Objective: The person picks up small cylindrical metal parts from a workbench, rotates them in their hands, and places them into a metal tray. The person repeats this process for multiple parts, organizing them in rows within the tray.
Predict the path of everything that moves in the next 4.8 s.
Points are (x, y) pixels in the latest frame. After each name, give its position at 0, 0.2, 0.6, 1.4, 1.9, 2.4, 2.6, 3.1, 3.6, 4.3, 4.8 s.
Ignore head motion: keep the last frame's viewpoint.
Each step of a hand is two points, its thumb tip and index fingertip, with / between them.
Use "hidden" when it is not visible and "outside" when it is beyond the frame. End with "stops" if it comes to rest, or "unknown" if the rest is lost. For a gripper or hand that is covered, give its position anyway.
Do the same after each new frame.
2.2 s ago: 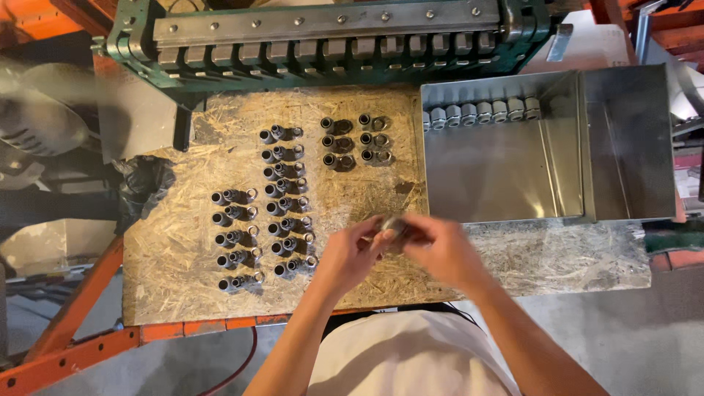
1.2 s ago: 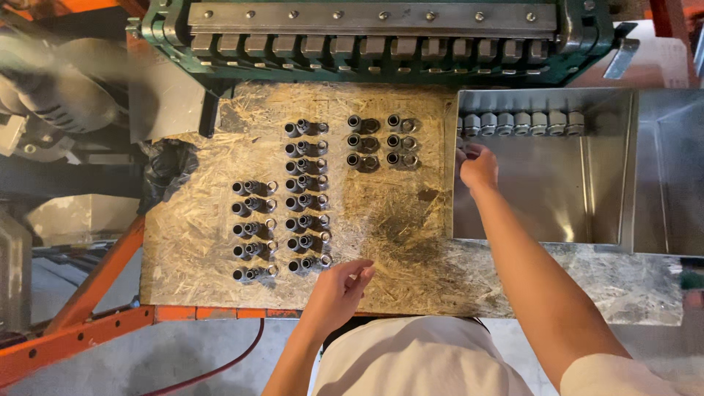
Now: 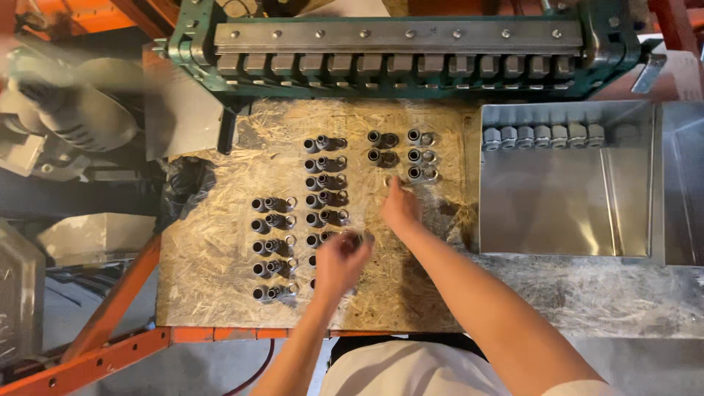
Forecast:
steel hex fitting: (350, 241) (355, 282) (374, 248) (463, 295) (468, 306) (458, 307) (459, 310) (454, 303) (450, 299) (457, 309) (463, 302)
thin metal lock ring: (392, 181) (403, 198) (429, 237) (499, 319) (499, 320) (490, 322) (495, 333) (494, 332) (484, 326) (493, 334) (492, 323)
left hand: (372, 243)/(362, 242) (368, 287)/(363, 273) (379, 254)/(377, 232) (460, 280)/(458, 256) (467, 321)/(465, 271) (459, 318)/(454, 270) (460, 322)/(456, 272) (456, 316)/(450, 269) (451, 311)/(447, 266) (461, 331)/(468, 289) (466, 320)/(477, 292)
right hand: (386, 200)/(391, 187) (393, 209)/(398, 203) (425, 236)/(424, 230) (479, 299)/(473, 265) (486, 292)/(470, 273) (475, 302)/(465, 275) (482, 291)/(470, 288) (514, 286)/(473, 283) (524, 295)/(493, 244) (471, 309)/(464, 258) (474, 296)/(456, 276)

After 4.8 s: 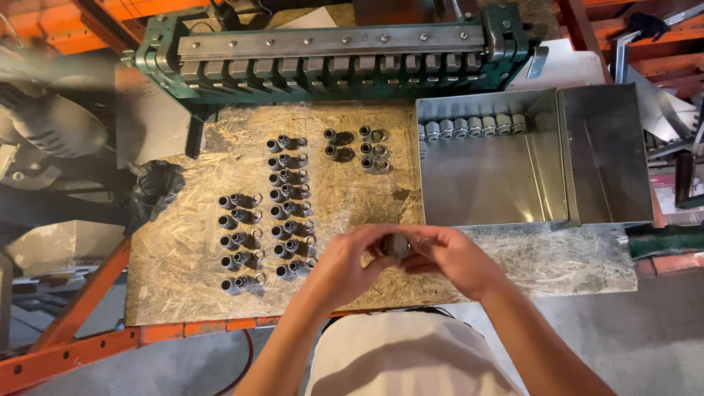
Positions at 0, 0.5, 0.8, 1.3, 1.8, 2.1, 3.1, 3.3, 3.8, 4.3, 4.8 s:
steel hex fitting: (394, 245) (434, 186) (451, 159) (438, 150) (433, 145) stops
steel hex fitting: (366, 164) (366, 164) (366, 164) (366, 164) (366, 164) (364, 165) (362, 195) (368, 198) (377, 216) (359, 214) (357, 220)
thin metal lock ring: (382, 165) (382, 165) (382, 165) (382, 165) (382, 165) (382, 166) (384, 194) (388, 197) (395, 217) (378, 214) (379, 216)
left hand: (396, 257)/(404, 234) (389, 227)/(390, 228) (358, 251)/(361, 257) (352, 249)/(354, 256) (370, 178)/(358, 172) (374, 168)/(359, 164) (367, 198)/(362, 183) (375, 203)/(368, 186) (383, 226)/(376, 203) (363, 222)/(358, 199) (362, 244)/(358, 204)
right hand: (408, 245)/(396, 234) (426, 197)/(431, 178) (446, 160)/(449, 161) (438, 148)/(445, 147) (388, 184)/(389, 168) (388, 184)/(388, 165) (386, 196)/(373, 174) (390, 206)/(379, 181) (398, 223)/(391, 196) (381, 228)/(375, 199) (377, 229)/(367, 214)

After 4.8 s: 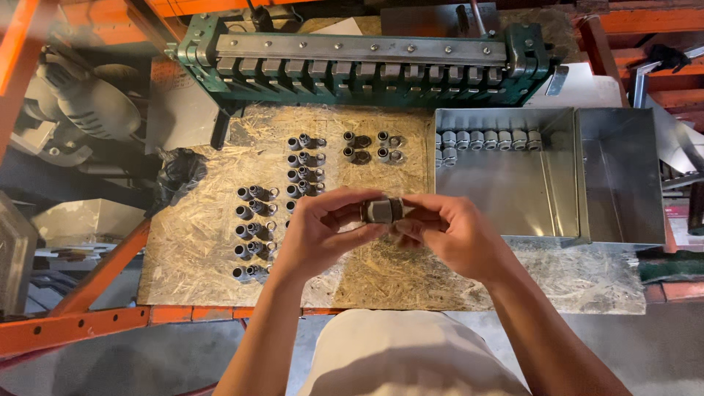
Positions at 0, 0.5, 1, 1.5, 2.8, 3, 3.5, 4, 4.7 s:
steel hex fitting: (380, 211) (380, 214) (384, 214) (387, 208) (377, 223) (378, 227) (387, 227) (396, 233) (388, 220)
thin metal lock ring: (399, 210) (399, 214) (400, 216) (409, 209) (395, 225) (394, 230) (406, 225) (416, 233) (409, 221)
left hand: (382, 234)/(381, 196) (384, 238)/(381, 200) (388, 235)/(385, 196) (391, 233)/(383, 198) (368, 209)/(382, 221) (366, 209)/(383, 225) (390, 248)/(397, 215) (395, 253)/(403, 217) (393, 243)/(393, 205)
right hand: (396, 222)/(388, 209) (401, 214)/(391, 197) (400, 223)/(390, 194) (415, 211)/(400, 187) (400, 237)/(388, 200) (401, 239)/(388, 207) (406, 233)/(399, 216) (415, 201)/(410, 215) (457, 202)/(436, 174)

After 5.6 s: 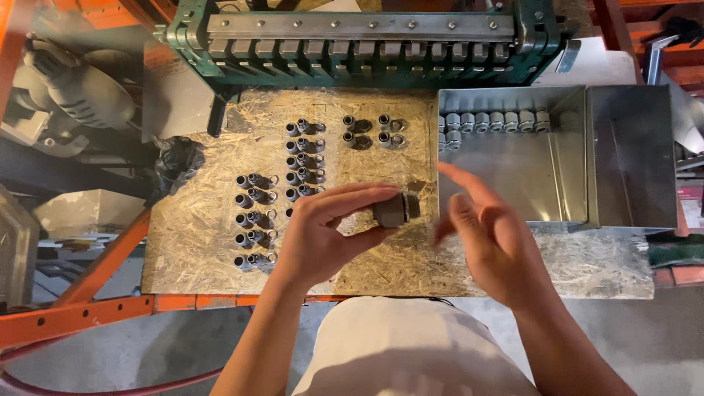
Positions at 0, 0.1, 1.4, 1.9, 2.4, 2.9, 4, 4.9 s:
steel hex fitting: (388, 209) (391, 211) (462, 175) (470, 144) (466, 138) stops
steel hex fitting: (349, 137) (349, 137) (349, 137) (349, 137) (349, 137) (348, 137) (292, 179) (298, 190)
thin metal lock ring: (363, 141) (363, 141) (363, 141) (363, 141) (363, 141) (363, 141) (353, 164) (322, 194)
left hand: (393, 230)/(395, 194) (397, 231)/(399, 196) (417, 204)/(408, 194) (366, 257)/(367, 255) (368, 237)/(367, 239) (360, 149)/(341, 142) (305, 192)/(308, 181) (315, 198)/(320, 180)
right hand: (451, 198)/(437, 162) (438, 211)/(428, 171) (447, 184)/(459, 176) (465, 143)/(469, 152) (477, 150)/(485, 149) (413, 202)/(414, 195) (353, 171)/(354, 167) (327, 205)/(325, 176)

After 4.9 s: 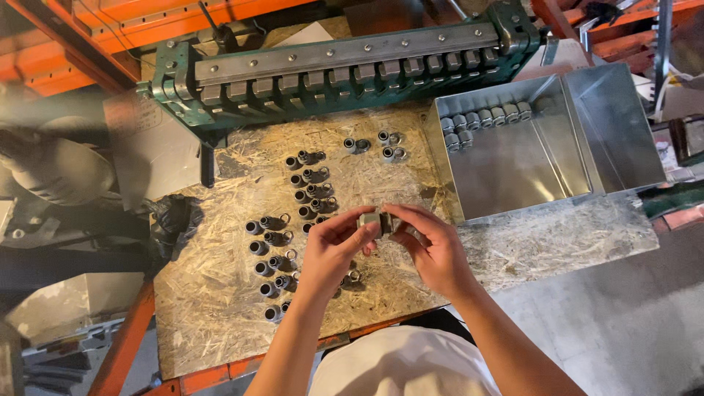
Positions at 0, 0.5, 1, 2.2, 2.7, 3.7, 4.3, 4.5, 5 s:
steel hex fitting: (371, 224) (392, 239) (429, 210) (454, 205) (458, 205) (464, 203) (469, 203) (470, 213) (487, 140)
thin metal lock ring: (388, 222) (409, 236) (435, 207) (459, 207) (464, 202) (469, 200) (475, 202) hidden hidden
left hand: (378, 228)/(372, 208) (397, 255)/(399, 226) (433, 231)/(421, 200) (447, 216)/(429, 192) (456, 221)/(441, 192) (462, 216)/(455, 185) (472, 219)/(467, 194) (472, 211)/(464, 210) (448, 241)/(441, 238)
right hand: (392, 233)/(386, 204) (407, 215)/(407, 249) (457, 189)/(431, 215) (463, 224)/(453, 194) (476, 197)/(462, 222) (471, 213)/(460, 177) (476, 211)/(455, 191) (466, 230)/(454, 204) (479, 141)/(484, 149)

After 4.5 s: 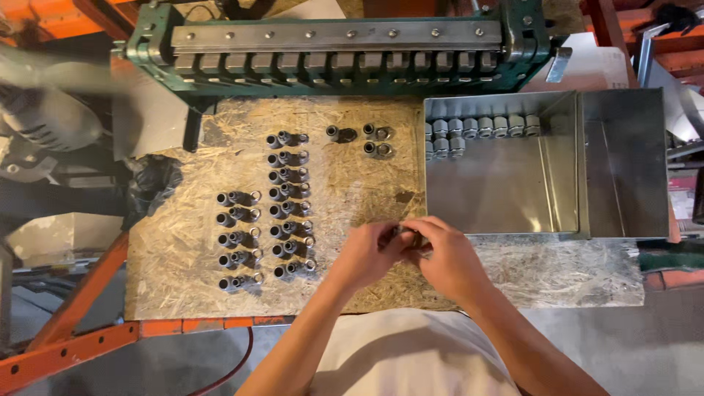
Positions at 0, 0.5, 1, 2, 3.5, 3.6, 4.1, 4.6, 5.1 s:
steel hex fitting: (405, 236) (482, 152) (476, 147) (472, 142) stops
steel hex fitting: (370, 147) (370, 147) (370, 147) (355, 155) (358, 222) stops
thin metal lock ring: (384, 150) (384, 150) (384, 150) (387, 150) (377, 222) (379, 224) (380, 222) (376, 224) (373, 225)
left hand: (410, 234)/(408, 230) (394, 255)/(394, 249) (381, 264)/(381, 263) (362, 161)/(355, 149) (365, 230)/(368, 215) (365, 238)/(366, 205) (364, 241)/(363, 203) (363, 242)/(360, 205) (363, 245)/(359, 208)
right hand: (404, 252)/(400, 221) (475, 151)/(480, 160) (474, 144)/(484, 143) (388, 159)/(392, 143) (383, 235)/(376, 201) (380, 230)/(377, 203) (393, 211)/(375, 216) (411, 220)/(393, 187) (411, 229)/(399, 190)

